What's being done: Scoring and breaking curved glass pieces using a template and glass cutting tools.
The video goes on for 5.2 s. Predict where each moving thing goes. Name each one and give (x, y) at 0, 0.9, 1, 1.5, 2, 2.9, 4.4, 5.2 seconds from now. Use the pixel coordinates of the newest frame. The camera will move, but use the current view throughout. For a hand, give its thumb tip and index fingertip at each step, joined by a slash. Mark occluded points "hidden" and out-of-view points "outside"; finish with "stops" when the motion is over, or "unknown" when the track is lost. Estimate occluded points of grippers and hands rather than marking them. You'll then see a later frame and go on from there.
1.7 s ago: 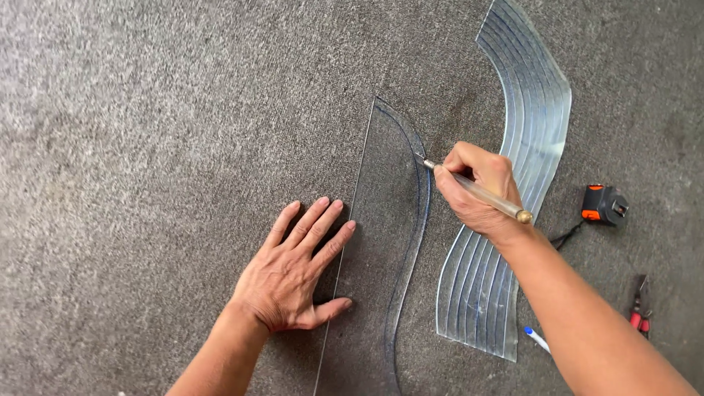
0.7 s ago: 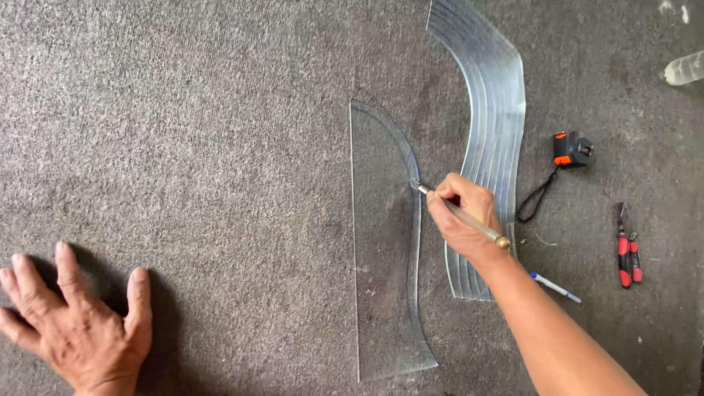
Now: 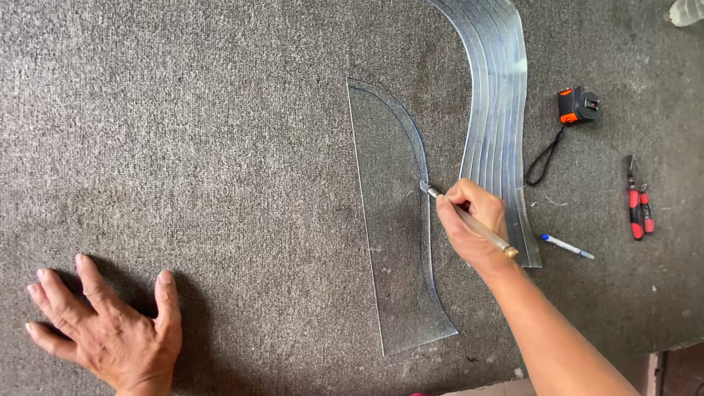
glass cutter with brass end: (470, 220) (464, 275) (463, 284) (462, 314) (474, 337) (496, 351) (505, 276) (505, 276)
clear glass sheet with curved edge: (395, 220) (395, 220) (395, 220) (395, 220) (395, 220) (395, 220) (383, 199) (411, 196)
red and black pliers: (638, 199) (638, 199) (638, 199) (638, 199) (638, 199) (638, 199) (623, 183) hidden
left hand: (168, 275)/(79, 260) (172, 268)/(83, 248) (172, 268)/(82, 246) (179, 270)/(89, 244) (185, 279)/(97, 255) (195, 290)/(124, 285) (368, 304)/(366, 304) (383, 302)/(392, 307)
right hand: (440, 197)/(448, 210) (441, 252)/(450, 268) (439, 259)/(449, 276) (440, 290)/(449, 308) (448, 316)/(463, 332) (472, 337)/(492, 347) (583, 202)/(600, 199) unknown

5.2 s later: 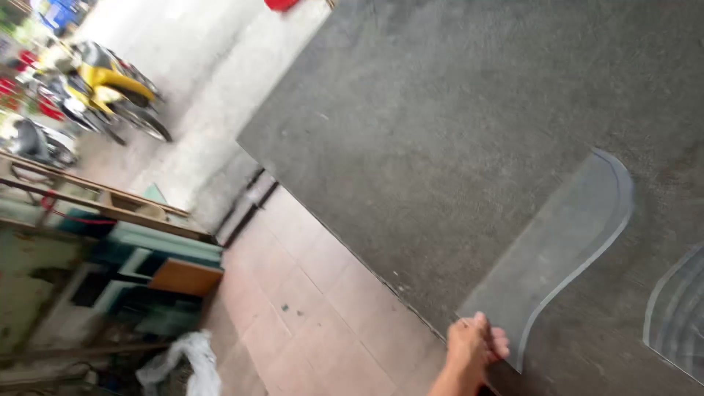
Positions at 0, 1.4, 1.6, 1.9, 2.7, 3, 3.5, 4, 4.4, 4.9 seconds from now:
clear glass sheet with curved edge: (556, 251) (507, 232) (507, 231) (504, 231) (502, 238) (500, 244) (498, 245) (496, 241) (499, 240) (503, 241)
red and black pliers: hidden (517, 343) (518, 342) (518, 343) (523, 348) (525, 351) (522, 351) (519, 346) (525, 347) (565, 369)
left hand: (478, 312)/(486, 325) (451, 294)/(457, 308) (450, 293)/(456, 307) (449, 293)/(456, 307) (450, 295)/(457, 309) (450, 295)/(457, 311) (449, 296)/(457, 310) (449, 295)/(455, 309) (451, 296)/(457, 311) (450, 305)/(457, 317)

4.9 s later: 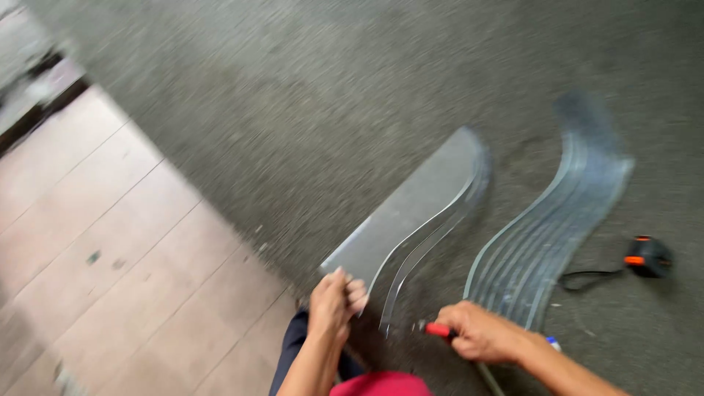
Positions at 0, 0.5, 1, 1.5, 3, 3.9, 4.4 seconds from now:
clear glass sheet with curved edge: (409, 211) (385, 214) (386, 204) stops
narrow curved glass strip: (436, 238) (474, 236) (461, 224) (499, 205) stops
red and black pliers: (437, 329) (451, 352) (512, 365) (567, 377) (617, 376) stops
white and blue marker pen: (553, 343) (553, 343) (553, 343) (553, 343) (560, 362) (530, 369) (521, 346)
left hand: (339, 268)/(344, 281) (367, 281)/(348, 281) (449, 259)/(440, 250) (493, 220)/(484, 213) (473, 229)/(473, 208) (486, 297)/(501, 232) (482, 294)/(509, 232)
right hand: (457, 340)/(442, 333) (490, 365)/(488, 360) (441, 351)/(448, 356) (587, 391)/(582, 374) (586, 367)/(600, 362) (538, 374)/(553, 369) (532, 357)/(547, 345)

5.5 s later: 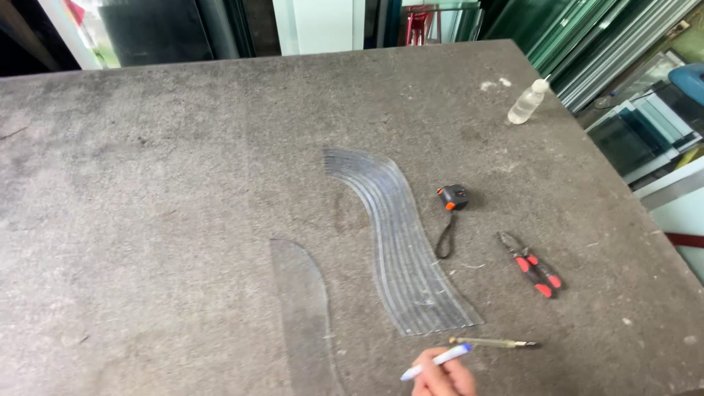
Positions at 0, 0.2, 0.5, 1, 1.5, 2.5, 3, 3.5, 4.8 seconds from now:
white and blue marker pen: (437, 361) (418, 375) (307, 357) (245, 244) (247, 246) (259, 252) (270, 259) (278, 269) (297, 325)
small blue marker cap: hidden outside hidden hidden hidden hidden hidden (182, 299) (191, 296)
right hand: (426, 363)/(425, 363) (399, 372)/(396, 365) (300, 341)/(300, 331) (242, 238)/(245, 231) (243, 238)/(246, 234) (257, 243)/(260, 240) (267, 249)/(270, 247) (276, 258)/(280, 255) (298, 314)/(302, 308)

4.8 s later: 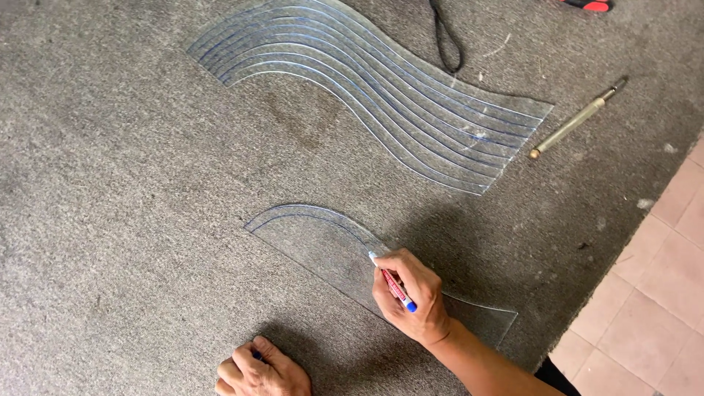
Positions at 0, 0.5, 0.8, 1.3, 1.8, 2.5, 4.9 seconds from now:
white and blue marker pen: (393, 283) (427, 305) (446, 319) (476, 341) (536, 371) (577, 314) hidden
small blue marker cap: (256, 354) (259, 351) (261, 348) (265, 345) (259, 341) (398, 362) hidden
left hand: (259, 339)/(254, 352) (262, 334)/(263, 351) (264, 334)/(265, 351) (266, 332)/(268, 350) (262, 334)/(265, 348) (371, 353)/(395, 357) (368, 295)/(362, 305)
right hand: (379, 270)/(380, 263) (410, 292)/(413, 283) (427, 308)/(431, 298) (459, 328)/(460, 319) (518, 356)/(521, 347) (566, 316)/(557, 308) unknown

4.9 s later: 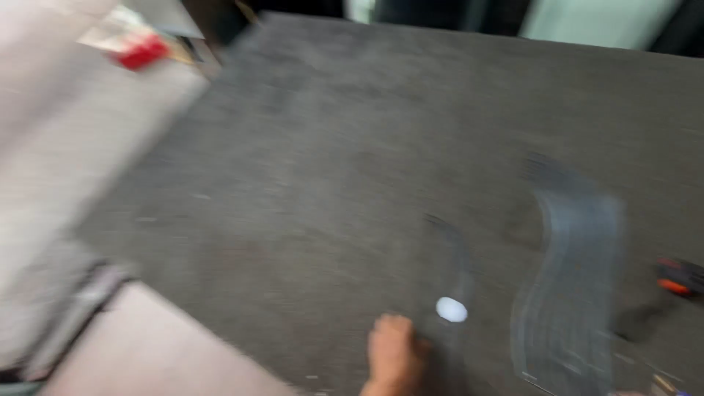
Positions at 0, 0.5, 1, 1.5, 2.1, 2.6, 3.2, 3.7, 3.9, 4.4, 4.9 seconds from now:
glass cutter with brass end: hidden (587, 295) (497, 239) (463, 228) (460, 228) (462, 232) (462, 233) (471, 236) (474, 240) (478, 256) (479, 272)
left hand: (424, 342)/(416, 337) (439, 361)/(428, 303) (431, 351)/(423, 296) (433, 345)/(426, 295) (434, 345)/(426, 295) (435, 346)/(427, 296) (434, 345)/(427, 295) (434, 345)/(427, 295) (431, 345)/(425, 295) (424, 347)/(420, 297) (418, 348)/(414, 299)

